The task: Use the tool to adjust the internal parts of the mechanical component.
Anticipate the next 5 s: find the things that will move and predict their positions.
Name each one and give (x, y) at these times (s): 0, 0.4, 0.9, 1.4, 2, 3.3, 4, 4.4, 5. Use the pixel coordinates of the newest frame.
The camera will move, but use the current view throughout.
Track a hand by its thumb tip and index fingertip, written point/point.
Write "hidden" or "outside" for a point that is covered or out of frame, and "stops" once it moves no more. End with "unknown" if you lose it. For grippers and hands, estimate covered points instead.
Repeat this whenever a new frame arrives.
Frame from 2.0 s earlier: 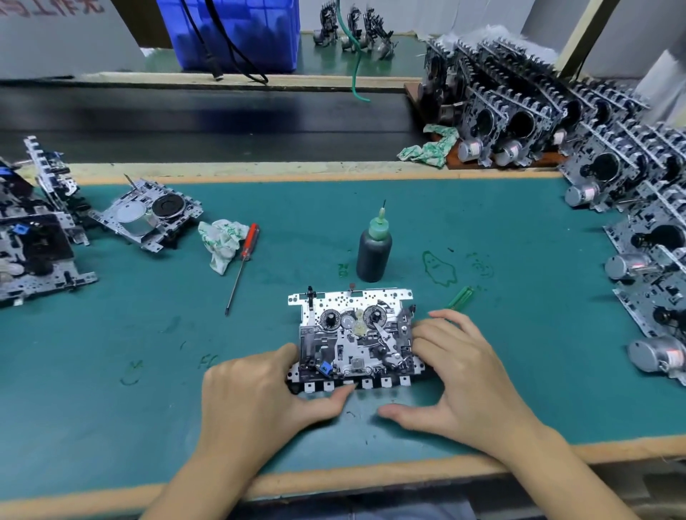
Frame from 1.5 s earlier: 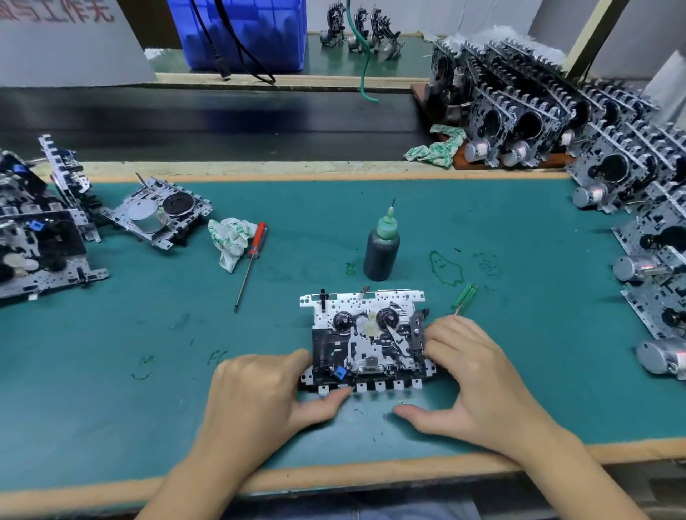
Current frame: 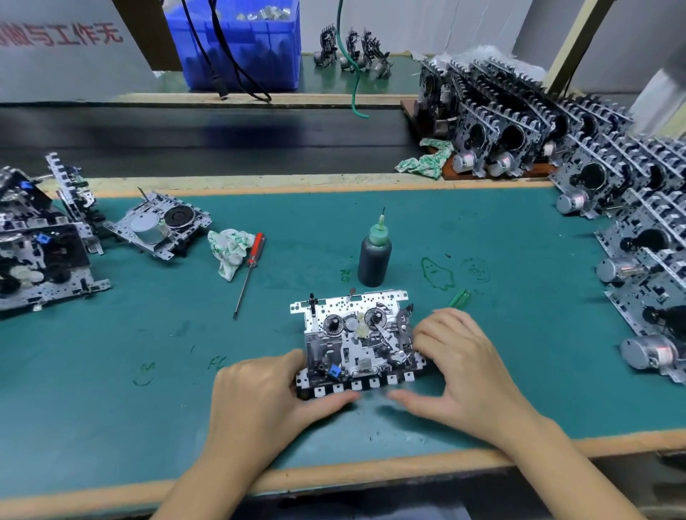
metal cassette mechanism with motor: (357, 343) (334, 321) (339, 322) (338, 321) (337, 320) (227, 319) (368, 330) (366, 335) (367, 337)
dark lubricant bottle with green nozzle: (374, 257) (373, 251) (439, 262) (442, 297) (428, 302) (378, 254) (377, 256) (371, 256) (371, 258)
left hand: (357, 388)/(287, 398) (345, 368)/(301, 371) (347, 370)/(291, 383) (349, 366)/(294, 380) (357, 374)/(295, 384) (230, 371)/(183, 342) (401, 387)/(396, 356) (351, 405)/(347, 284) (352, 392)/(343, 282)
right hand: (382, 376)/(418, 362) (363, 266)/(371, 236) (439, 253)/(456, 244) (438, 275)/(428, 295) (415, 285)/(412, 307) (365, 257)/(382, 235) (401, 265)/(383, 231) (377, 263)/(375, 236) (372, 267)/(375, 241)

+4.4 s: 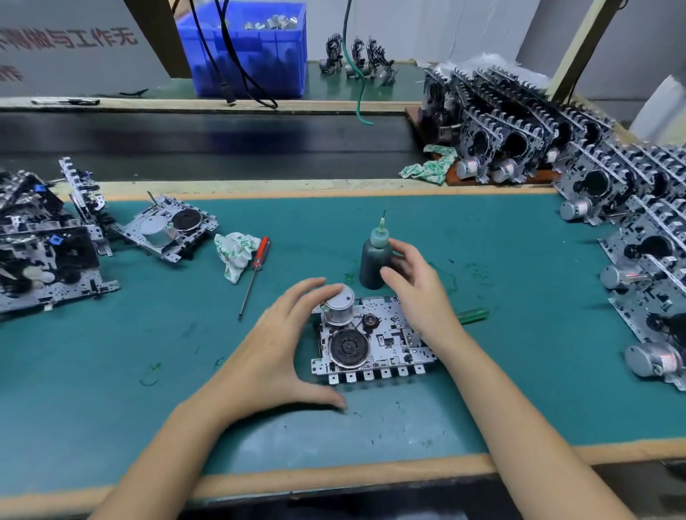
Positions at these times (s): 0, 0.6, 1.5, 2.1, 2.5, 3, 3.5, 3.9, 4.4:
metal cassette mechanism with motor: (370, 339) (370, 340) (368, 342) (369, 342) (366, 338) (325, 341) (324, 342) (325, 343) (319, 334)
left hand: (354, 408)/(351, 288) (355, 395)/(347, 285) (365, 413)/(344, 272) (366, 409)/(351, 280) (360, 395)/(338, 279) (302, 327)/(297, 351) (309, 326)/(323, 318) (308, 324)/(327, 318) (276, 292)/(292, 293)
right hand: (381, 268)/(379, 240) (376, 271)/(379, 245) (382, 399)/(367, 283) (379, 401)/(361, 284) (394, 379)/(398, 282) (377, 317)/(385, 312) (381, 310)/(371, 305) (371, 310)/(359, 300) (398, 307)/(390, 284)

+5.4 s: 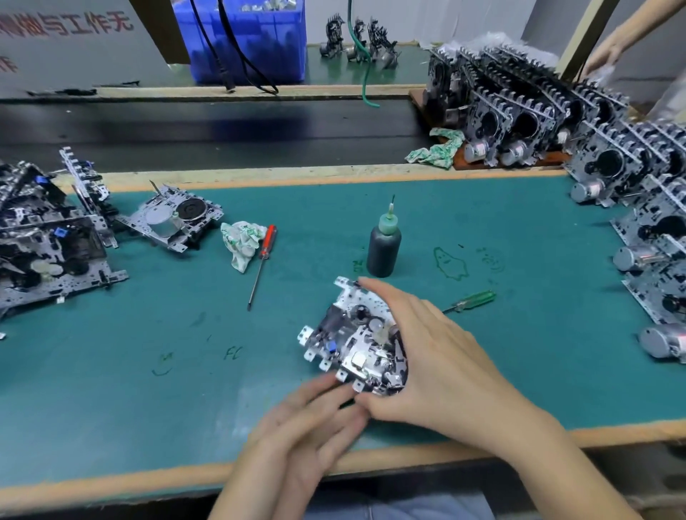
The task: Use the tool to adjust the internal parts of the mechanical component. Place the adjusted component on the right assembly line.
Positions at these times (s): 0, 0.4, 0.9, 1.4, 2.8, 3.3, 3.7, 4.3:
metal cassette mechanism with motor: (359, 341) (358, 337) (362, 338) (367, 337) (376, 308) (376, 306) (377, 309) (369, 307)
left hand: (365, 453)/(360, 385) (307, 350)/(323, 334) (308, 356)/(333, 342) (299, 330)/(315, 334) (377, 288)/(387, 282) (380, 284)/(395, 278) (379, 285)/(393, 280) (352, 279)/(349, 279)
right hand: (350, 404)/(350, 278) (363, 407)/(345, 263) (364, 403)/(364, 275) (383, 384)/(389, 268) (375, 319)/(374, 287) (408, 330)/(415, 311) (400, 326)/(406, 309) (352, 294)/(385, 283)

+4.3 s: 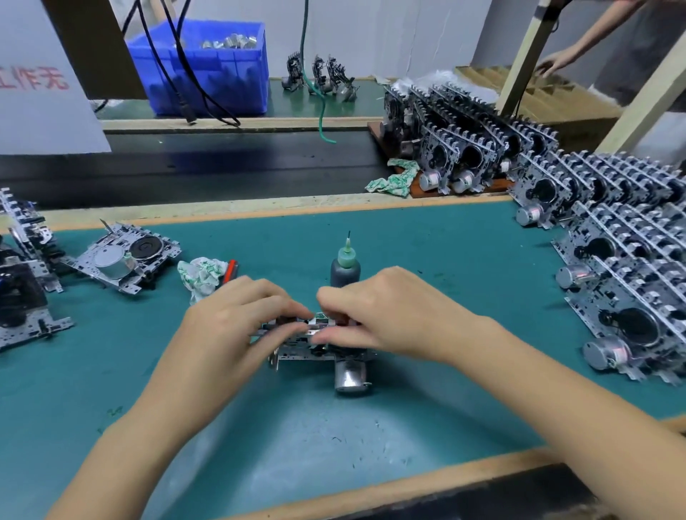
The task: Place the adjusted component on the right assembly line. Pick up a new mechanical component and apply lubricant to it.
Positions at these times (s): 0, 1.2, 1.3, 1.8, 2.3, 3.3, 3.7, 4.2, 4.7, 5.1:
metal cassette mechanism with motor: (327, 345) (573, 260) (573, 260) (559, 254) stops
metal cassette mechanism with motor: (17, 306) (17, 306) (17, 306) (17, 306) outside (326, 353) (338, 356) stops
left hand: (308, 319)/(307, 317) (535, 274)/(570, 207) (537, 279)/(565, 205) (300, 312)/(306, 313) outside (350, 387)/(326, 357) (337, 427)/(313, 296) (336, 412)/(315, 292) (340, 428)/(316, 293) (337, 423)/(317, 300)
right hand: (311, 332)/(343, 318) (572, 210)/(588, 210) (569, 205)/(587, 197) (283, 298)/(299, 301) (22, 261)/outside (389, 361)/(369, 360) (410, 365)/(380, 352) (413, 351)/(392, 346) (413, 346)/(387, 331) (412, 305)/(386, 291)

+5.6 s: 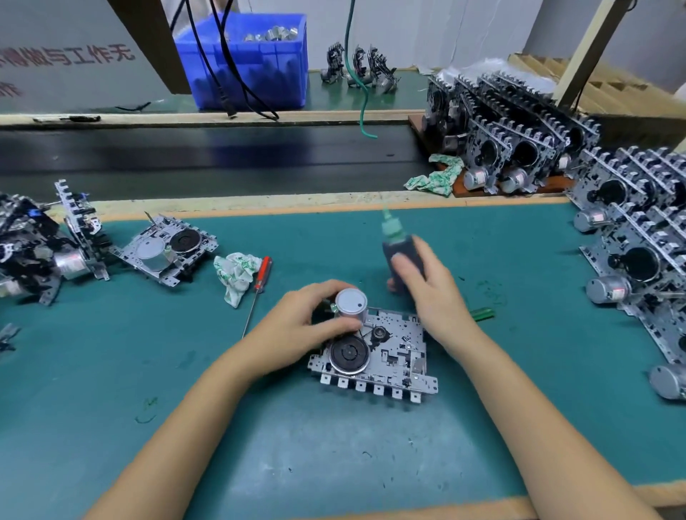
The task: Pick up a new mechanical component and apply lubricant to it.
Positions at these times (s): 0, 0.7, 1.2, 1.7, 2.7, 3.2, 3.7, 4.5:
metal cassette mechanism with motor: (374, 352) (371, 338) (371, 340) (371, 341) (378, 332) (321, 285) (315, 287) (316, 290)
dark lubricant bottle with green nozzle: (403, 261) (444, 249) (422, 265) (417, 270) (466, 246) (421, 272) (408, 279) (410, 281)
left hand: (362, 324)/(364, 303) (361, 327)/(366, 299) (360, 328)/(367, 300) (361, 328)/(366, 301) (377, 308)/(360, 297) (334, 290)/(358, 269) (334, 292)/(351, 282) (336, 294)/(352, 280)
right hand: (390, 257)/(387, 243) (452, 228)/(440, 236) (415, 237)/(414, 267) (408, 242)/(412, 268) (478, 213)/(458, 232) (411, 248)/(399, 256) (399, 258)/(386, 268) (401, 259)/(393, 271)

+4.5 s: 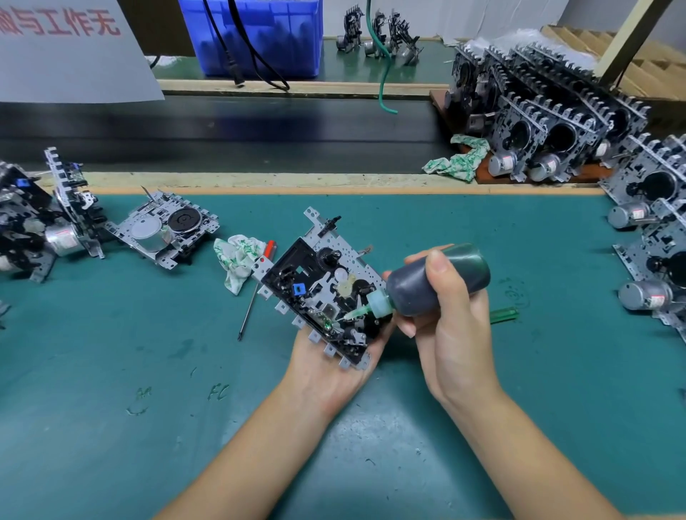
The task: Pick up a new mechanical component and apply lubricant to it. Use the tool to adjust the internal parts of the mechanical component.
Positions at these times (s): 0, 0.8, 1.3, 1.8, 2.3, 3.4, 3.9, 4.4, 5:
metal cassette mechanism with motor: (325, 292) (383, 329) (368, 340) (367, 358) (334, 329) (338, 330) (340, 328) stops
dark lubricant bottle with green nozzle: (433, 282) (432, 253) (428, 257) stops
green-handled screwdriver: (493, 316) (493, 316) (493, 316) (493, 316) (493, 316) (431, 340) (454, 388) (443, 392) (467, 404)
left hand: (345, 287)/(365, 275) (370, 279)/(355, 277) (349, 311)/(351, 284) (358, 330)/(356, 299) (272, 249)/(380, 273) (305, 271)/(377, 298) (310, 270)/(380, 304) stops
right hand: (422, 255)/(414, 269) (411, 261)/(428, 229) (361, 410)/(369, 276) (379, 407)/(375, 315) (373, 372)/(323, 346) (389, 296)/(397, 341) (379, 330)/(405, 372) (377, 339)/(411, 385) (373, 335)/(430, 381)

